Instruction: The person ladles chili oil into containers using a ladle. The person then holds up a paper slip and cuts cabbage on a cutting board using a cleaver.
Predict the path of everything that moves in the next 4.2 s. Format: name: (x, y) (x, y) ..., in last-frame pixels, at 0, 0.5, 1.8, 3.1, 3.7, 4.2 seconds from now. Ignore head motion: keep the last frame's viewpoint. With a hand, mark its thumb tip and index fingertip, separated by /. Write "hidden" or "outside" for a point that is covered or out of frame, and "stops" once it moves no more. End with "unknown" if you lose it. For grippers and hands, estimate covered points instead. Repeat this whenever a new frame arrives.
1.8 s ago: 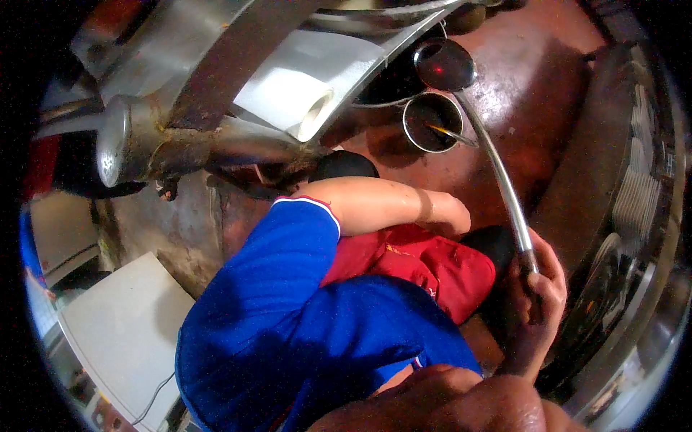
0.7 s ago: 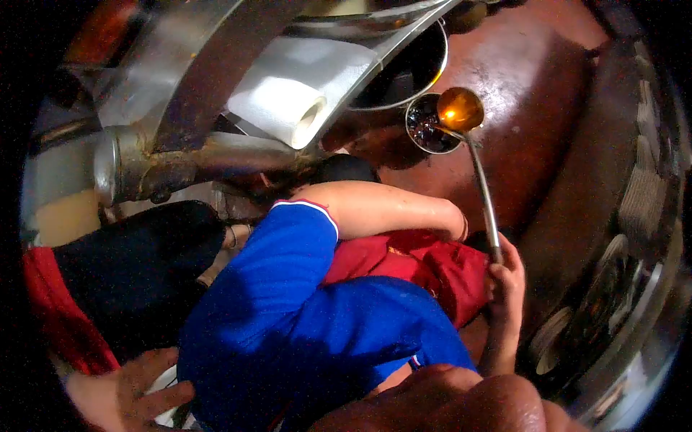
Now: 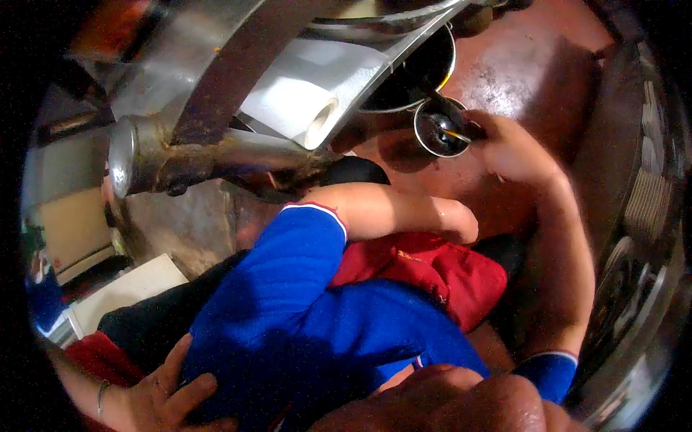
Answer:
long-handled steel ladle: (435, 99) (441, 127) (484, 179) (444, 97) (412, 83) (442, 133)
left hand: (456, 244)/(455, 240) (457, 243)/(456, 241) (453, 246)/(450, 243) (454, 241)/(454, 240) (452, 236)/(449, 234) (473, 246)/(471, 246)
right hand: (473, 144)/(457, 111) (493, 197)/(479, 168) (483, 253)/(493, 227) (471, 161)/(468, 130) (439, 116)/(429, 103) (480, 193)/(468, 165)

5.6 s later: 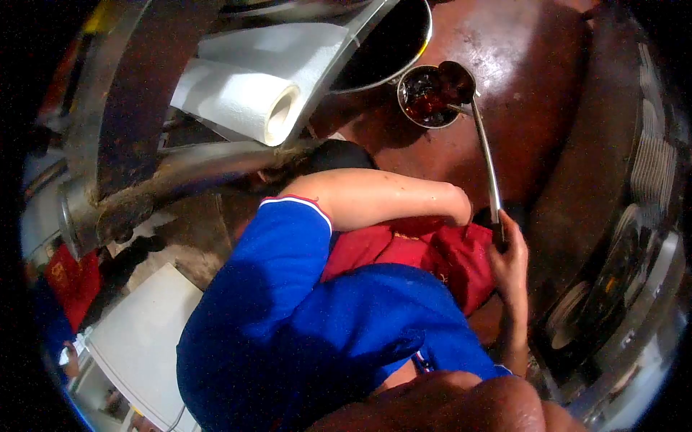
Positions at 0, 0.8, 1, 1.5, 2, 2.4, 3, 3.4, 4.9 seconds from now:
long-handled steel ladle: (483, 140) (481, 137) (419, 68) (409, 95) (431, 128) (481, 147) (485, 156) (481, 153) (421, 108)
right hand: (491, 240)/(503, 211) (517, 261)/(521, 208) (481, 150)/(475, 118) (469, 152)/(453, 123) (496, 230)/(483, 181) (533, 287)/(529, 235) (502, 258)/(508, 223) (481, 258)/(494, 229) (486, 173)/(468, 140)

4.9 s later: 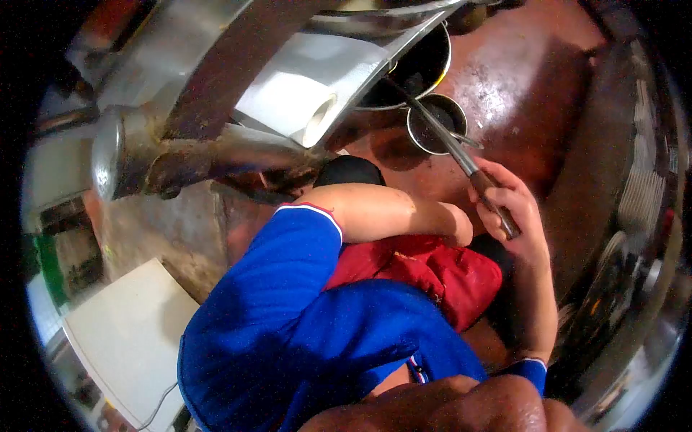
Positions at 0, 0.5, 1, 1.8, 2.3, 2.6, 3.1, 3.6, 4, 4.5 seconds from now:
long-handled steel ladle: (438, 130) (502, 163) (488, 180) (501, 181) (494, 188) (502, 152) (439, 99) (458, 143) (504, 171) (496, 181)
right hand: (493, 191)/(476, 163) (543, 289)/(537, 247) (501, 262)/(506, 234) (497, 297)/(510, 267) (489, 296)/(504, 262) (526, 279)/(529, 234) (476, 147)/(461, 116) (521, 232)/(501, 190) (548, 298)/(539, 256) (505, 276)/(512, 244)

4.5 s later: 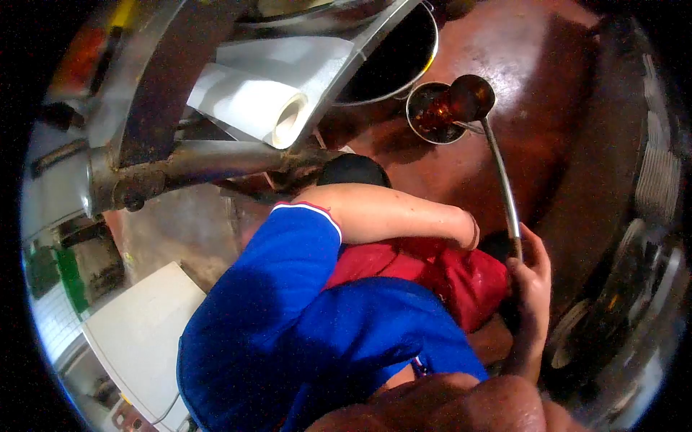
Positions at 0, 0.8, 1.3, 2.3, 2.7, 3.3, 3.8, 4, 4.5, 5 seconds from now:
long-handled steel ladle: (500, 164) (483, 160) (505, 187) hidden hidden hidden hidden hidden hidden hidden
small steel pot of chili oil with spoon: (436, 113) (436, 113) (436, 113) (436, 113) (436, 113) (436, 113) (436, 113) (437, 112) (436, 121) (559, 197)
left hand: (455, 245)/(455, 244) (456, 294)/(451, 291) (418, 344)/(421, 339) (379, 401)/(384, 392) (341, 391)/(345, 390) (361, 264)/(363, 254) (417, 132)/(402, 129) (416, 129)/(400, 126) (416, 130)/(414, 125) (516, 193)/(514, 184)
right hand: (512, 264)/(519, 230) (501, 255)/(510, 218) (520, 292)/(515, 256) unknown

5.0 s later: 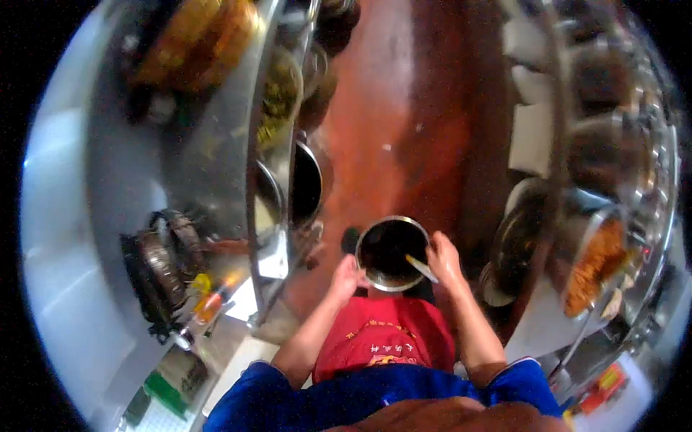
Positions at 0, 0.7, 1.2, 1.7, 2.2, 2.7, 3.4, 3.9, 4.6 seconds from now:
small steel pot of chili oil with spoon: (394, 254) (551, 419) (655, 354) (647, 279) (632, 258) stops
large round steel lid: (519, 238) (519, 238) (519, 238) (519, 238) (519, 238) (519, 238) (519, 238) (511, 253) (382, 232)
left hand: (364, 269)/(361, 267) outside (657, 358)/(660, 350) (652, 267)/(653, 262) (636, 246)/(638, 242) (671, 252)/(669, 259) (350, 301)/(351, 298) (334, 298)/(334, 297) (317, 314)/(317, 312)
right hand: (430, 247)/(433, 241) (582, 403)/(587, 389) (650, 359)/(650, 355) (643, 295)/(642, 294) (629, 275)/(628, 277) (634, 336)/(635, 327) (491, 273)/(489, 269) (495, 274)/(493, 270) (404, 282)/(405, 274)

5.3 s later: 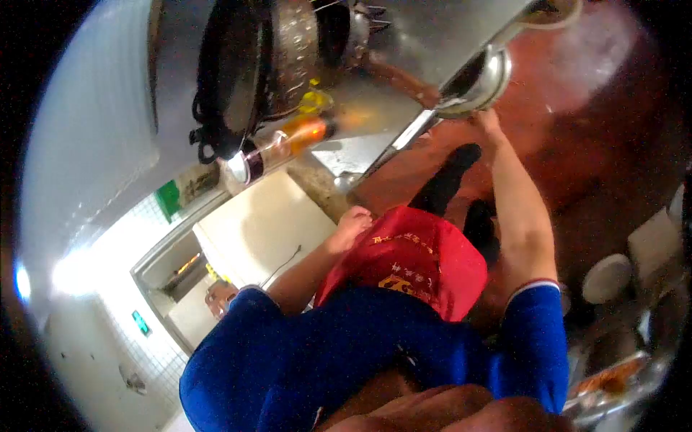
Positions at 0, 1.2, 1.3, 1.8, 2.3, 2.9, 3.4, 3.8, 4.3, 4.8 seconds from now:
stained beige cloth: (564, 402) (564, 402) (564, 402) (564, 402) (564, 402) (564, 402) (566, 402) (549, 412) outside (536, 425)
left hand: (369, 218)/(369, 213) (410, 204)/(408, 200) (422, 217)/(420, 215) (459, 292)/(461, 285) (455, 412)/(463, 407) outside outside/(523, 428) outside/(541, 422) outside outside
right hand: (473, 107)/(471, 107) (467, 326)/(472, 320) (459, 335)/(463, 330) (448, 373)/(453, 369) (456, 389)/(462, 385) (496, 402)/(501, 399) (552, 415)/(558, 415) (537, 427)/(544, 424) outside (517, 413)/(527, 408)

